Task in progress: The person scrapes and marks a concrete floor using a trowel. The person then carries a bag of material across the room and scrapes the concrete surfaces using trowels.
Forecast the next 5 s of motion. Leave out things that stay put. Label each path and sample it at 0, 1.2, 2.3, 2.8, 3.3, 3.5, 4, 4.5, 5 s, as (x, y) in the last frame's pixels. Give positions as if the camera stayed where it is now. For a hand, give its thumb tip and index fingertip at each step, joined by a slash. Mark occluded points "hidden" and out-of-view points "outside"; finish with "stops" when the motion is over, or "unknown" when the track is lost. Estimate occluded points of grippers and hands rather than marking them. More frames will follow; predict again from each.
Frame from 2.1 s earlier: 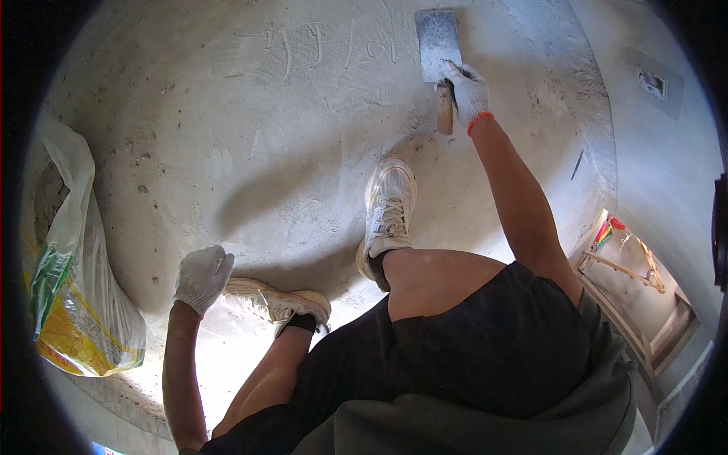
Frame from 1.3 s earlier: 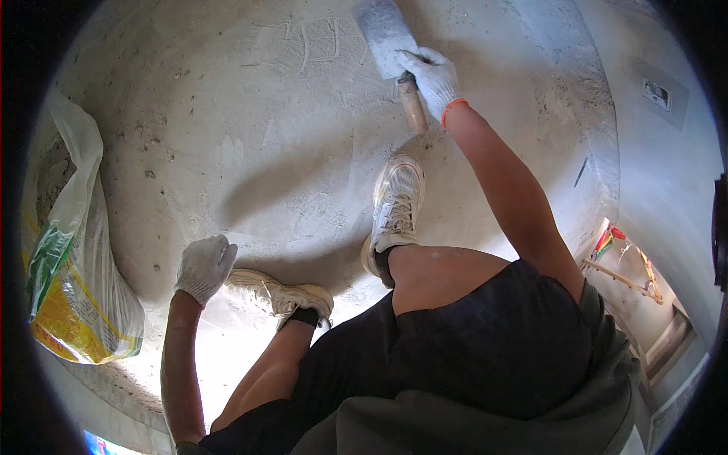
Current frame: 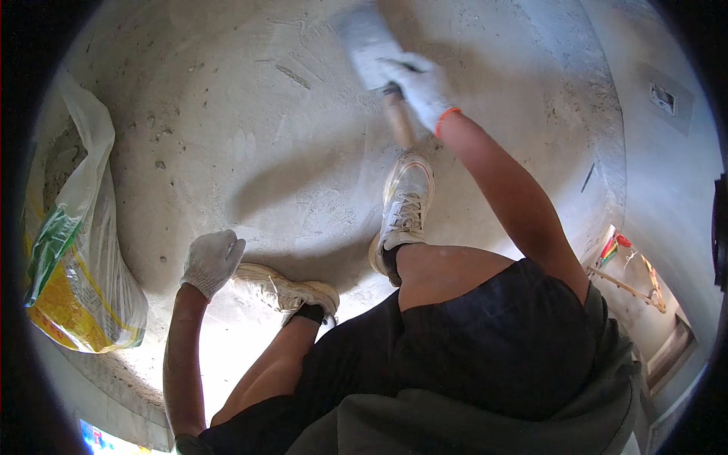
steel trowel with wooden handle: (377, 68) (472, 108) (330, 78) (342, 38) (387, 39) (422, 48) (420, 73) (475, 92) (420, 37)
right hand: (381, 64)/(379, 65) (472, 116)/(469, 117) (338, 74)/(345, 70) (346, 33)/(349, 33) (390, 34)/(396, 35) (426, 51)/(433, 50) (424, 75)/(424, 73) (475, 96)/(474, 98) (426, 29)/(421, 32)

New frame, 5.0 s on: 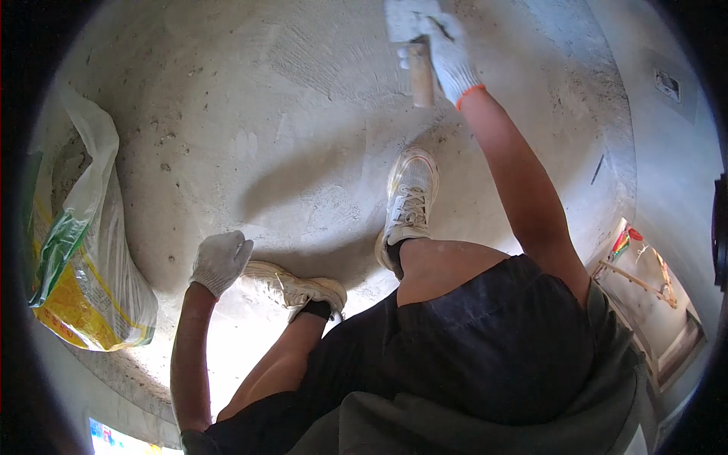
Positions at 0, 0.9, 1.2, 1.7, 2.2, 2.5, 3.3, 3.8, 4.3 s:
steel trowel with wooden handle: (414, 30) (342, 40) (350, 68) (357, 90) (384, 71) (379, 53) (379, 97) (392, 69) (422, 71)
right hand: (420, 21)/(415, 24) (352, 28)/(345, 5) (365, 65)/(358, 38) (366, 93)/(354, 62) (402, 66)/(395, 41) (394, 41)/(388, 18) (396, 96)/(389, 67) (410, 65)/(402, 41) (440, 65)/(433, 42)

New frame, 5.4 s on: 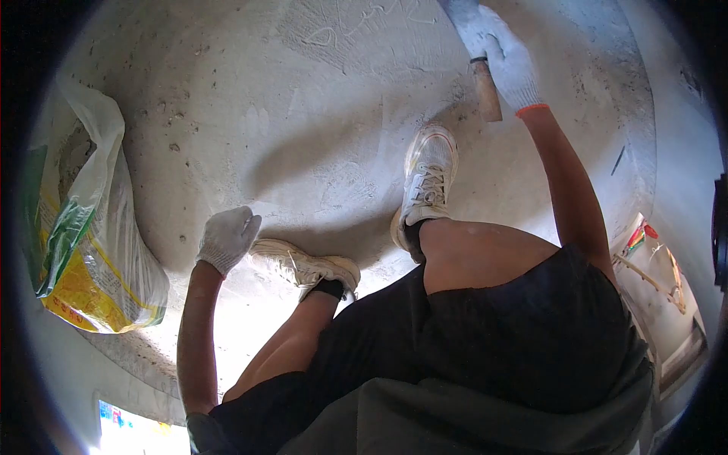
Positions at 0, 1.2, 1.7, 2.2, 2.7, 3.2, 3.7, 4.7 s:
steel trowel with wooden handle: (471, 43) (310, 96) (490, 69) (489, 59) (491, 63) (511, 67) (499, 58) (493, 41)
right hand: (487, 40)/(483, 20) (302, 71)/(262, 61) (504, 68)/(505, 51) (504, 57)/(503, 36) (509, 61)/(508, 42) (528, 66)/(526, 49) (515, 49)/(514, 26) (507, 24)/(503, 6)

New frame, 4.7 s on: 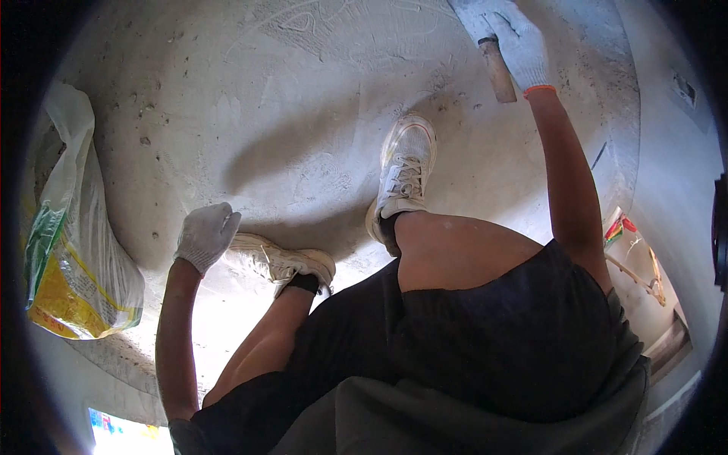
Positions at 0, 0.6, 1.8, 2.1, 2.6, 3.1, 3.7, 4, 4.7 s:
steel trowel with wooden handle: (481, 32) (485, 35) (486, 59) (492, 62) (480, 46) (484, 48) (294, 111) (447, 15) (347, 1)
right hand: (498, 15)/outside (503, 22)/(503, 8) (503, 51)/(504, 35) (510, 56)/(512, 39) (494, 27)/(489, 10) (500, 33)/(496, 18) (284, 93)/(258, 77) outside (380, 5)/outside

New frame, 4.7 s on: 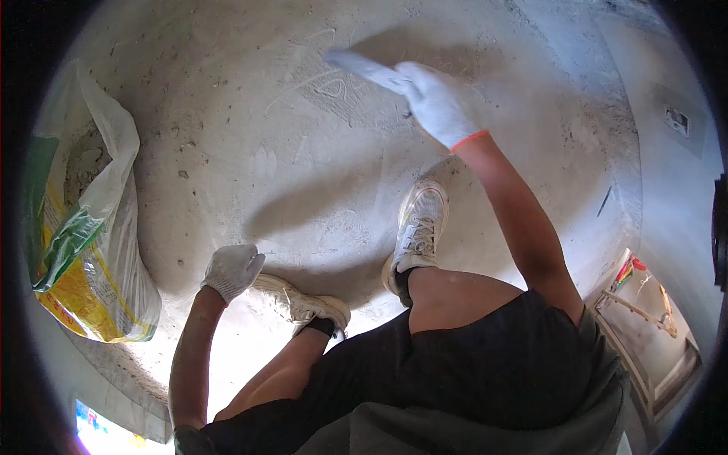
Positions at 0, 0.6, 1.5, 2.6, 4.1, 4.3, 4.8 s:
steel trowel with wooden handle: (375, 74) (380, 60) (454, 58) (532, 107) (355, 92) (354, 91) (360, 117)
left hand: (261, 257)/(249, 261) (258, 255)/(246, 260) (252, 254)/(241, 259) (246, 254)/(237, 257) (245, 260)/(236, 261) (248, 255)/(241, 248) (322, 87)/(287, 62)
right hand: (403, 80)/(401, 73) (413, 69)/(405, 62) (474, 58)/(472, 51) (536, 113)/(540, 110) (351, 70)/(355, 69) (347, 69)/(351, 68) (348, 88)/(350, 85)

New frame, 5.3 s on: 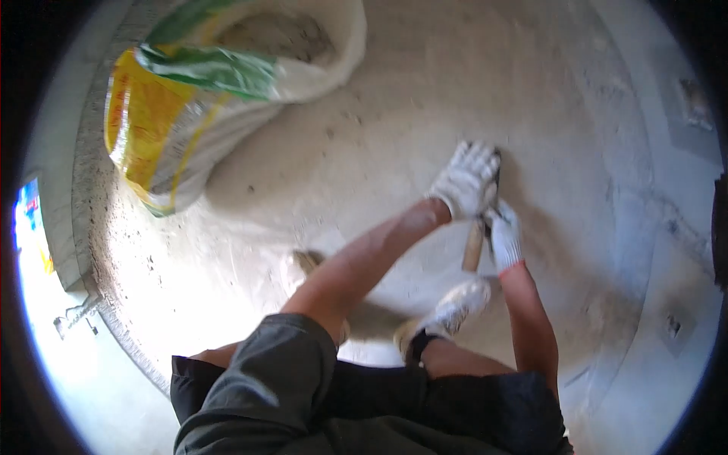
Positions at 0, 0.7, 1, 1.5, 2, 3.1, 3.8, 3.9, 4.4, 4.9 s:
steel trowel with wooden handle: (482, 216) (419, 21) (571, 163) (534, 209) (477, 267) (210, 101) (214, 294) (200, 296) hidden hidden
yellow and green plastic sack of debris: (216, 85) (216, 85) (216, 85) (215, 67) (179, 118) (173, 169) (165, 188) (140, 179) hidden hidden
left hand: (494, 190)/(494, 157) (221, 36)/(186, 20) (421, 116)/(424, 80) (336, 69)/(324, 52) (174, 170)/(187, 166) (223, 287)/(224, 272) (200, 290)/(214, 278) (158, 276)/(175, 260) unknown
right hand: (485, 209)/(483, 196) outside (580, 164)/(579, 160) (578, 182)/(580, 188) (480, 265)/(484, 268) (129, 136)/(228, 134) (205, 243)/(214, 260) (192, 250)/(191, 263) unknown

